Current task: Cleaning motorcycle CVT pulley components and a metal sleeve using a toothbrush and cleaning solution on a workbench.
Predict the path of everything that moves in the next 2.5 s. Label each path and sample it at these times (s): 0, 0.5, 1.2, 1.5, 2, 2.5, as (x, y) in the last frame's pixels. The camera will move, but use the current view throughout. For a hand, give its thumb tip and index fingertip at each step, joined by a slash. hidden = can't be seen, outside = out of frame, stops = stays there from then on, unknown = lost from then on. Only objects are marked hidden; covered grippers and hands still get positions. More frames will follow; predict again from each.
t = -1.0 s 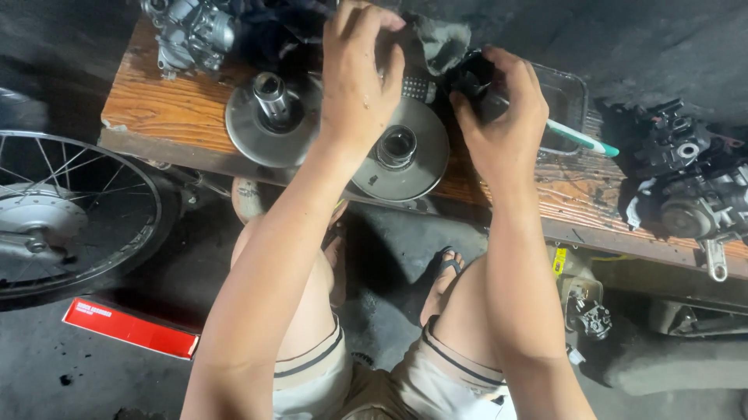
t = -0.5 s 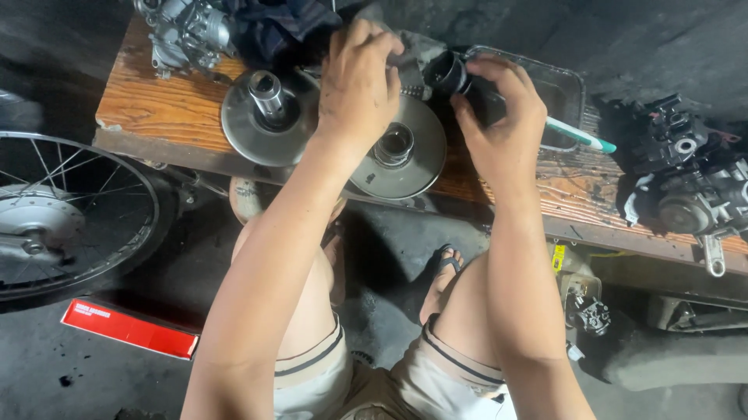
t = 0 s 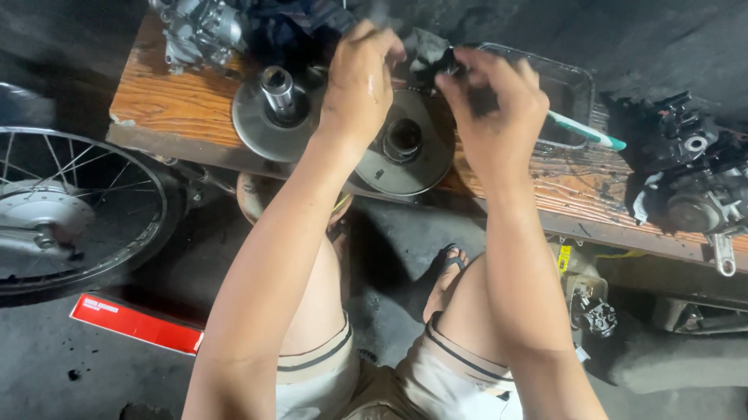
grey sandpaper sheet: (421, 49) (375, 33) (419, 83) (382, 49) (397, 53) (399, 62)
left hand: (379, 62)/(398, 60) (374, 13)/(375, 13) (421, 38)/(423, 38) (404, 63)/(405, 64) (380, 69)/(392, 59) (381, 42)/(402, 36)
right hand: (440, 74)/(453, 53) (399, 28)/(393, 19) (455, 68)/(461, 77) (464, 88)/(478, 97) (437, 90)/(435, 63) (415, 78)/(442, 84)

